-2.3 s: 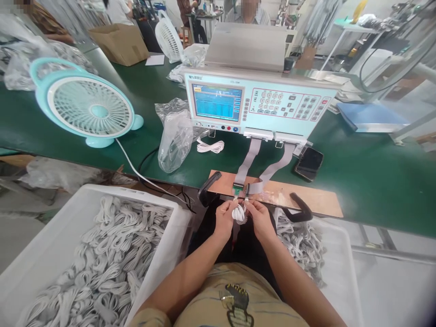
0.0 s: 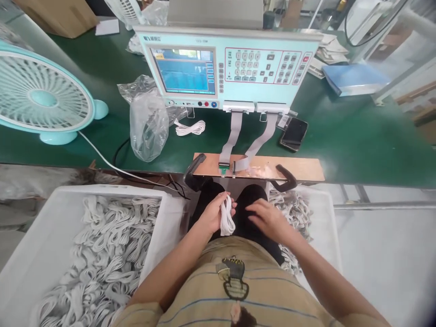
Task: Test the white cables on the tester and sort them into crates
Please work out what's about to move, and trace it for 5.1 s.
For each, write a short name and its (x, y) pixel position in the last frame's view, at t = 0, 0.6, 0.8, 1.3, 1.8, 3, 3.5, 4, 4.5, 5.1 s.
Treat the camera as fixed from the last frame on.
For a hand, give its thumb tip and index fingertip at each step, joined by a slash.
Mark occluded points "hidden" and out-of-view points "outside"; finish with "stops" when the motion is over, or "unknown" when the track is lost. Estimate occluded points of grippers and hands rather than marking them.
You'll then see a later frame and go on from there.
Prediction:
coiled white cable: (227, 216) (232, 221) (232, 230) (242, 205) (234, 196) (231, 195) (232, 192) (232, 193) (230, 194) (231, 202)
coiled white cable: hidden hidden hidden hidden hidden hidden hidden hidden (85, 260) (218, 218)
left hand: (228, 194)/(229, 195) (230, 215)/(231, 218) (229, 214)/(227, 218) (236, 198)/(235, 200) (227, 190)/(229, 190) (225, 180)/(228, 186) (212, 182)/(217, 188) (148, 260)/(140, 262) (61, 250)/(56, 250) (226, 181)/(228, 189)
right hand: (256, 215)/(250, 208) (234, 226)/(232, 219) (233, 219)/(230, 225) (241, 192)/(241, 195) (235, 184)/(235, 187) (234, 180)/(232, 183) (232, 180)/(231, 180) (231, 181)/(232, 180) (228, 180)/(230, 180) (231, 184)/(234, 190)

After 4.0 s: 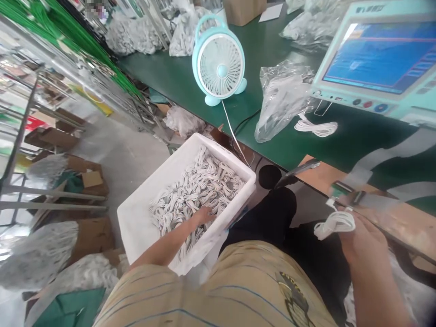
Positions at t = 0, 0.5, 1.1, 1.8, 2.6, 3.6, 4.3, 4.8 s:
coiled white cable: (335, 223) (334, 224) (337, 236) hidden hidden hidden hidden hidden
coiled white cable: hidden (197, 189) (308, 238) (334, 247) (327, 228) (338, 230) (336, 220) (338, 220)
left hand: (216, 214)/(212, 211) (193, 174)/(190, 172) (344, 209)/(336, 217) (343, 235)/(348, 237) (335, 232)/(328, 229) (342, 216)/(331, 226) (339, 205)/(341, 210) (340, 204)/(342, 208)
right hand: (345, 211)/(344, 210) (345, 208)/(342, 208) (352, 217)/(347, 225) (330, 242)/(329, 239) (348, 230)/(342, 229) (356, 214)/(349, 219) (356, 213)/(348, 217) (355, 214)/(346, 216)

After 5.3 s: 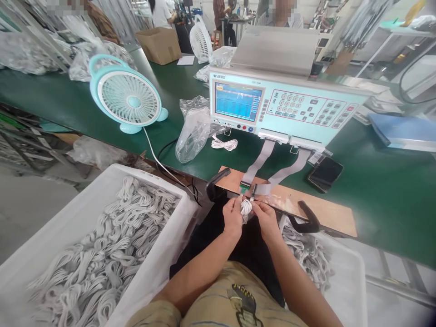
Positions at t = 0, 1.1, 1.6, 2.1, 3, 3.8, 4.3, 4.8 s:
coiled white cable: hidden hidden (123, 233) (192, 220) (225, 226) (244, 255) (244, 225) (245, 218)
left hand: (242, 197)/(246, 200) (147, 238)/(145, 237) (119, 228)/(125, 226) (200, 195)/(203, 199) (245, 195)/(242, 205) (252, 220)/(253, 229) (245, 214)/(242, 215) (238, 213)/(242, 204)
right hand: (252, 202)/(249, 205) (246, 201)/(248, 202) (248, 200)/(245, 202) (249, 199)/(245, 203) (250, 198)/(246, 205) (244, 244)/(246, 242) (250, 210)/(247, 213) (250, 204)/(248, 206)

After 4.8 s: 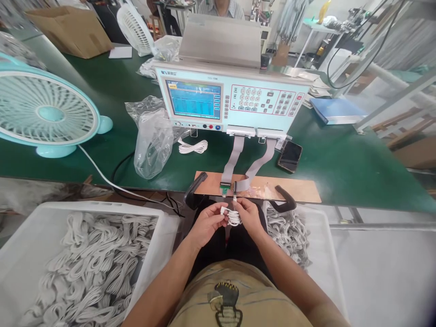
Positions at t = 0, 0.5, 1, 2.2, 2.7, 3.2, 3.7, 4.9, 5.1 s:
coiled white cable: hidden hidden hidden hidden (104, 246) (213, 200) (233, 230) (231, 222) (232, 218)
left hand: (225, 216)/(227, 205) (225, 203)/(228, 211) (225, 201)/(226, 211) (153, 238)/(150, 240) (117, 255)/(107, 242) (228, 199)/(225, 204) (240, 246)/(242, 233) (230, 211)/(229, 205) (229, 210)/(229, 208)
right hand: (234, 203)/(233, 206) (233, 199)/(233, 203) (234, 200)/(231, 203) (231, 203)/(233, 201) (233, 200)/(231, 203) (232, 199)/(232, 206) (271, 226)/(271, 220) (237, 208)/(234, 210) (236, 204)/(234, 207)

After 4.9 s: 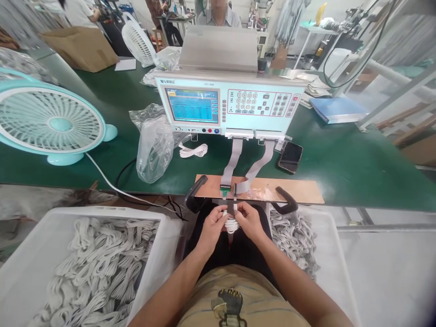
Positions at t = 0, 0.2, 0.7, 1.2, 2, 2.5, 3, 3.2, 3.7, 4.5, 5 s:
coiled white cable: (231, 224) (233, 221) (233, 218) (230, 217) (231, 213) (228, 215) (228, 215) (227, 215) (232, 220) hidden hidden
coiled white cable: hidden hidden hidden hidden hidden hidden hidden (125, 251) (220, 236) (231, 252) (224, 245)
left hand: (230, 214)/(229, 208) (229, 213)/(229, 211) (227, 210)/(228, 219) (225, 204)/(229, 208) (189, 210)/(197, 209) (129, 274)/(129, 267) unknown
right hand: (237, 211)/(235, 212) (236, 206)/(234, 209) (234, 202)/(234, 208) (234, 202)/(233, 207) (233, 204)/(234, 204) (231, 203)/(233, 202) (232, 201)/(231, 204) (233, 201)/(230, 204) (233, 204)/(233, 210) (234, 261)/(227, 259) (234, 257)/(222, 252)

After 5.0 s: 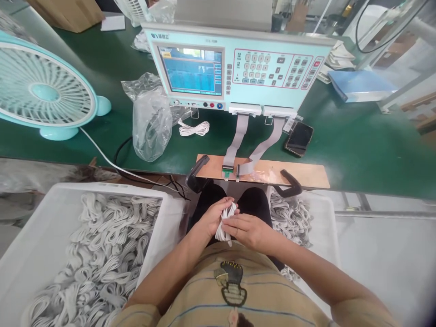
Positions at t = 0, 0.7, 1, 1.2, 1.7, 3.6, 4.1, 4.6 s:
coiled white cable: (225, 223) (235, 201) (234, 200) (236, 203) (235, 207) (231, 200) stops
left hand: (234, 202)/(232, 201) (237, 205)/(242, 191) (236, 203)/(243, 195) (232, 206)/(240, 201) (237, 196)/(236, 201) (170, 203)/(181, 203) (123, 277)/(126, 272) unknown
right hand: (234, 235)/(223, 230) (238, 190)/(235, 192) (238, 187)/(235, 190) (237, 187)/(235, 191) (235, 186)/(235, 191) (233, 185)/(234, 185) stops

